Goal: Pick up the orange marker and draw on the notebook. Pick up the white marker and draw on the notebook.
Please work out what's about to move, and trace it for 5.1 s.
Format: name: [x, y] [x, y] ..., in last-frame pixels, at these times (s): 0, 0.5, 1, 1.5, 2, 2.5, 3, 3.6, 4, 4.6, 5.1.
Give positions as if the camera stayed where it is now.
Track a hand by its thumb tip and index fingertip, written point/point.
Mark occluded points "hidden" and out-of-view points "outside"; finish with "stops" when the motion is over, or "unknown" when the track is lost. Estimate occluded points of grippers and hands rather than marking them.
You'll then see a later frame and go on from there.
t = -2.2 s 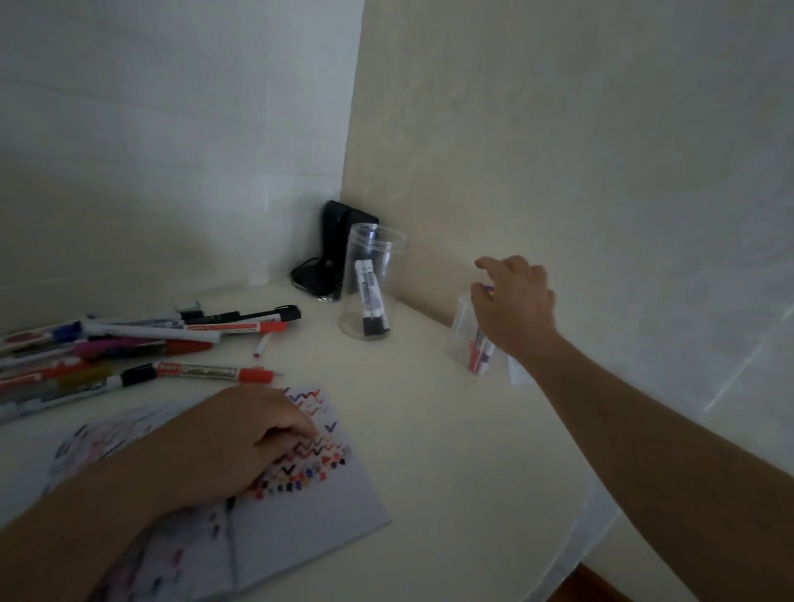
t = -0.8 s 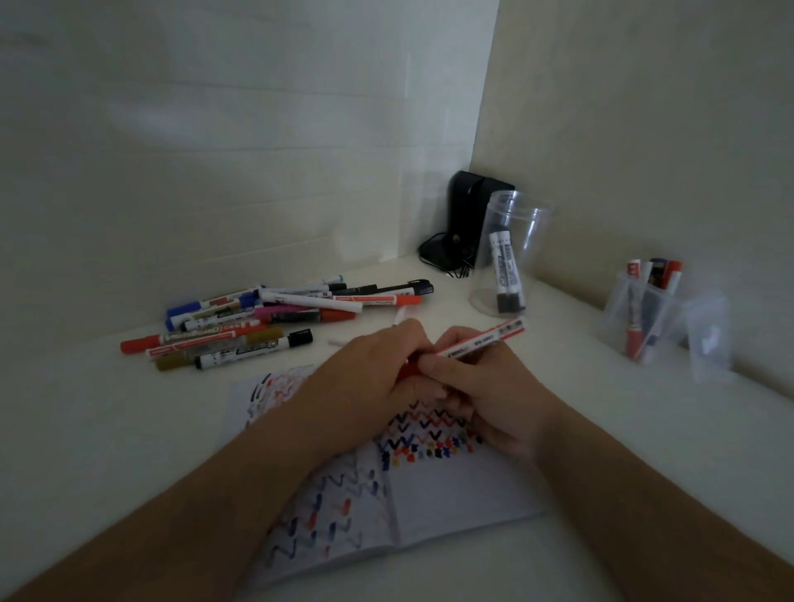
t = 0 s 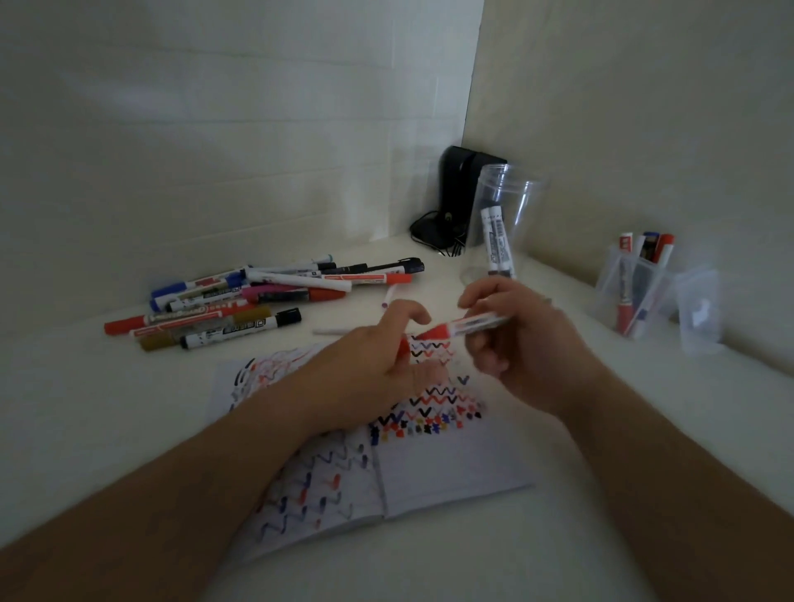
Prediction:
red-capped marker with white barrel: [478, 323] [533, 375] [522, 381] [526, 378] [524, 377] [492, 323] [471, 339] [460, 332] [476, 327] [661, 280] [644, 302]
left hand: [447, 361]/[437, 325] [433, 402]/[445, 403] [431, 401]/[445, 402] [431, 401]/[445, 400] [430, 404]/[446, 404] [416, 353]/[416, 342] [421, 361]/[423, 350] [412, 340]/[423, 338] [430, 348]/[445, 345] [413, 363]/[447, 366] [413, 361]/[446, 360]
right hand: [480, 309]/[465, 308] [488, 387]/[507, 388] [482, 393]/[507, 400] [485, 392]/[510, 397] [485, 388]/[511, 395] [477, 320]/[471, 324] [470, 332]/[477, 338] [449, 320]/[467, 336] [474, 309]/[478, 323] [668, 247]/[683, 210] [649, 241]/[651, 244]

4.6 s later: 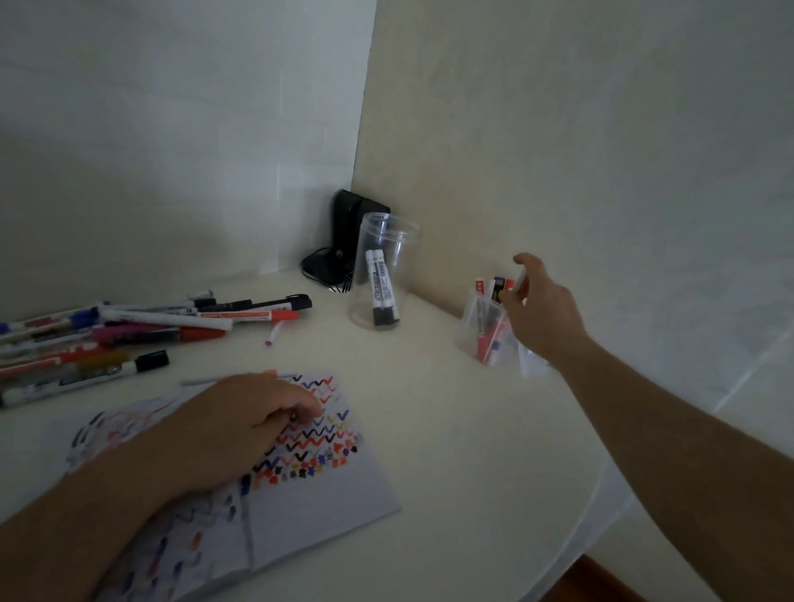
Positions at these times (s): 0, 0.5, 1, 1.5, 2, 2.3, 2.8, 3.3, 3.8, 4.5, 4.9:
red-capped marker with white barrel: [504, 318] [495, 335] [489, 322] stops
all-white marker: [167, 319] [167, 319] [167, 319] [173, 316] [323, 337] [334, 369] [376, 347] [391, 368] [403, 396] stops
left hand: [292, 402]/[326, 403] [291, 401]/[325, 397] [249, 404]/[300, 398] [257, 402]/[299, 396] [314, 374]/[311, 344] [305, 378]/[305, 377] [317, 435]/[292, 363] [317, 450]/[325, 434] stops
right hand: [508, 291]/[517, 262] [495, 285]/[498, 287] [225, 319]/[225, 308] [217, 324]/[220, 312] [301, 376]/[295, 366] [313, 359]/[314, 363] [353, 338]/[350, 340] [352, 392]/[377, 387] [365, 416]/[393, 419] [363, 420]/[395, 419] [362, 424]/[396, 419]

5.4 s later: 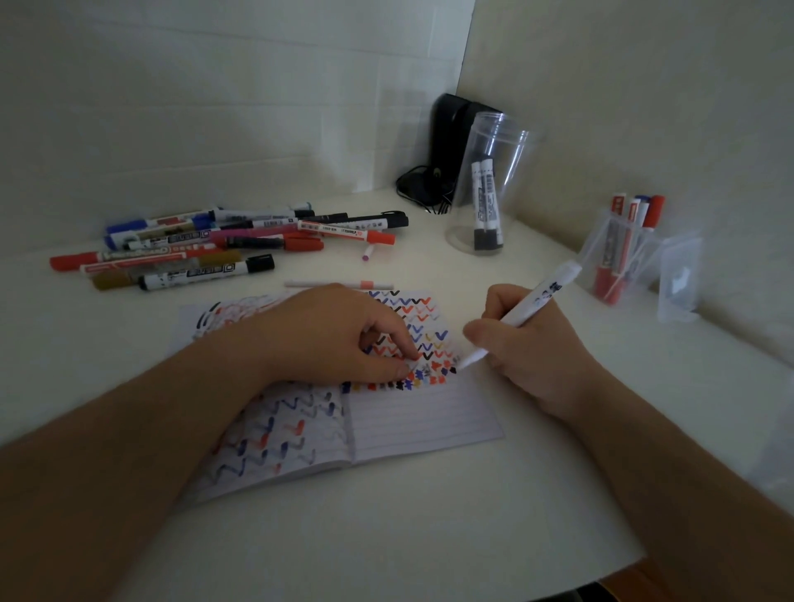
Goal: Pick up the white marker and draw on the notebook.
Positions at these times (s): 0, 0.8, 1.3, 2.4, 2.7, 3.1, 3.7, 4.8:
all-white marker: [519, 315] [507, 324] [506, 325] [522, 277] [521, 281] [494, 294] [528, 302] outside
left hand: [416, 365]/[424, 351] [418, 366]/[425, 351] [416, 367]/[426, 351] [398, 291]/[419, 273] [409, 315]/[430, 293] [419, 321]/[443, 308] [444, 346]/[455, 317] outside
right hand: [462, 329]/[499, 336] [458, 338]/[483, 344] [455, 336]/[478, 346] [497, 285]/[502, 294] [488, 290]/[494, 296] [468, 311]/[463, 302] [458, 317]/[452, 310] outside

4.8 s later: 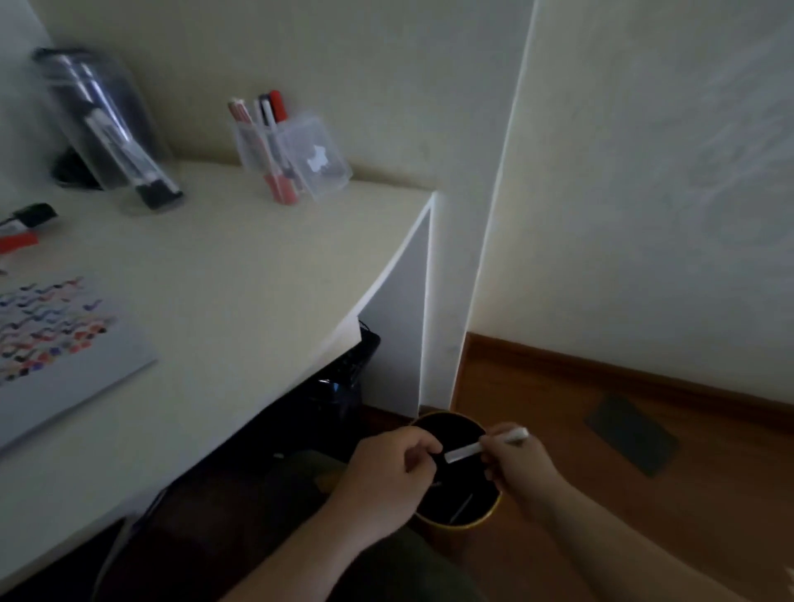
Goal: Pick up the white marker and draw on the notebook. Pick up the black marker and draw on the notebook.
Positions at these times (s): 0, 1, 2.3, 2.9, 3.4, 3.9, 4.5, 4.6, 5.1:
all-white marker: [486, 444] [386, 455] hidden hidden hidden hidden hidden hidden hidden
black-capped marker with white barrel: hidden hidden outside outside outside [71, 263] [69, 265] [68, 265] [75, 258]
left hand: [434, 451]/[448, 445] [408, 352]/[425, 337] outside outside outside/[12, 331] outside/[45, 331] outside/[60, 332] stops
right hand: [482, 447]/[484, 450] [422, 344]/[417, 340] outside outside outside/[6, 217] [84, 312]/[111, 297] [80, 312]/[122, 293] [91, 312]/[119, 290] [96, 305]/[128, 285]

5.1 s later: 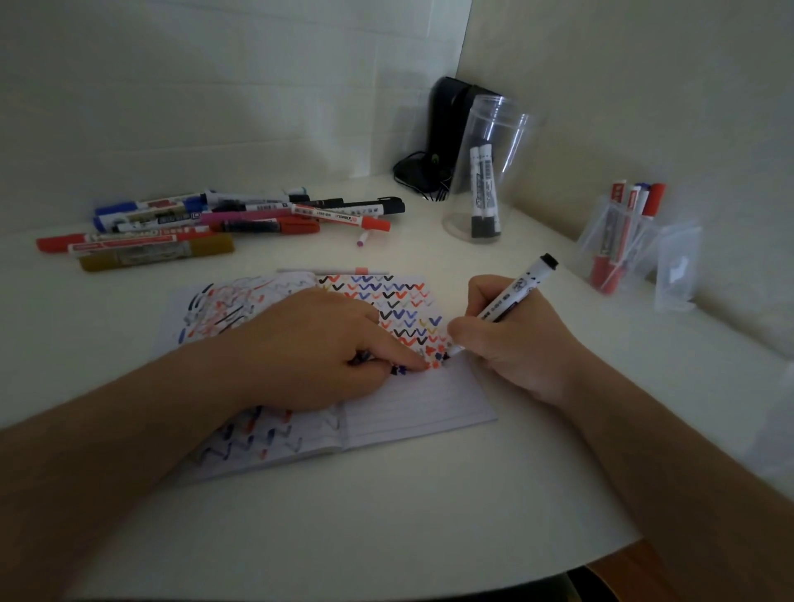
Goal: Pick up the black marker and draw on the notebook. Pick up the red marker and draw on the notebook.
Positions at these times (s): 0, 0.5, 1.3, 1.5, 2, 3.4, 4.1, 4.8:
black-capped marker with white barrel: [504, 303] [499, 306] [515, 284] [490, 290] [452, 304] [569, 70] [472, 176] [469, 185]
red-capped marker with white barrel: [341, 217] [341, 217] [341, 217] [341, 217] [341, 217] [341, 217] [341, 217] [398, 203]
left hand: [395, 351]/[441, 353] [395, 351]/[441, 353] [379, 320]/[389, 291] [391, 318]/[386, 309] [396, 325]/[401, 316] [387, 316]/[411, 307] [389, 315]/[406, 300] [371, 268]/[350, 260]
right hand: [452, 329]/[491, 329] [451, 339]/[488, 334] [481, 280]/[484, 285] [506, 283]/[464, 286] [463, 296]/[457, 297] [578, 31]/[603, 27] [474, 79]/[464, 87] [364, 218]/[373, 210]

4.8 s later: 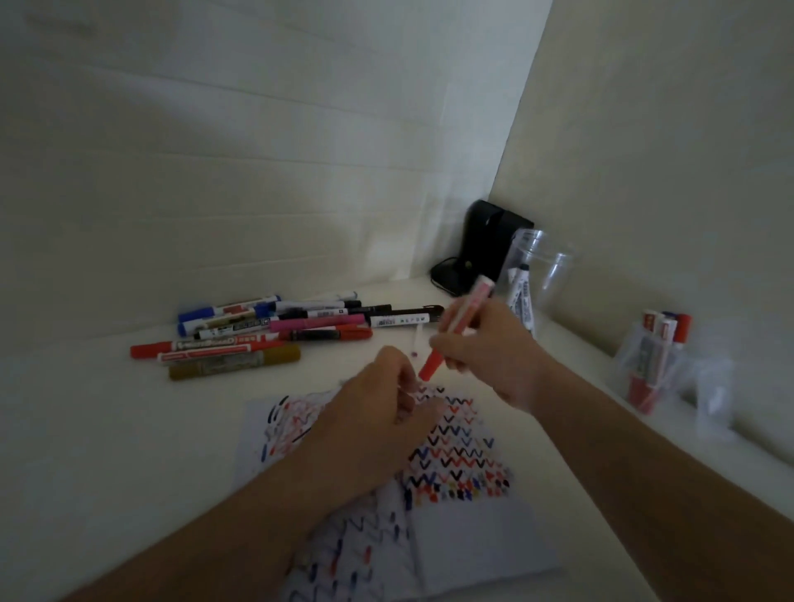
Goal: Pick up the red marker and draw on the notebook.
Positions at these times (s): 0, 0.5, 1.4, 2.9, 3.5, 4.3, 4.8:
red-capped marker with white barrel: [457, 328] [489, 421] [579, 444] [567, 446] [534, 404] [490, 417] [498, 413]
left hand: [444, 400]/[422, 388] [464, 437]/[460, 440] [495, 535]/[487, 467] [503, 537]/[500, 466] [437, 423]/[442, 405] [444, 424]/[454, 395] [449, 414]/[452, 391]
right hand: [430, 343]/[438, 337] [459, 409]/[483, 427] [523, 452]/[546, 456] [518, 462]/[553, 472] [540, 398]/[510, 397] [495, 405]/[510, 418] [499, 404]/[496, 414]

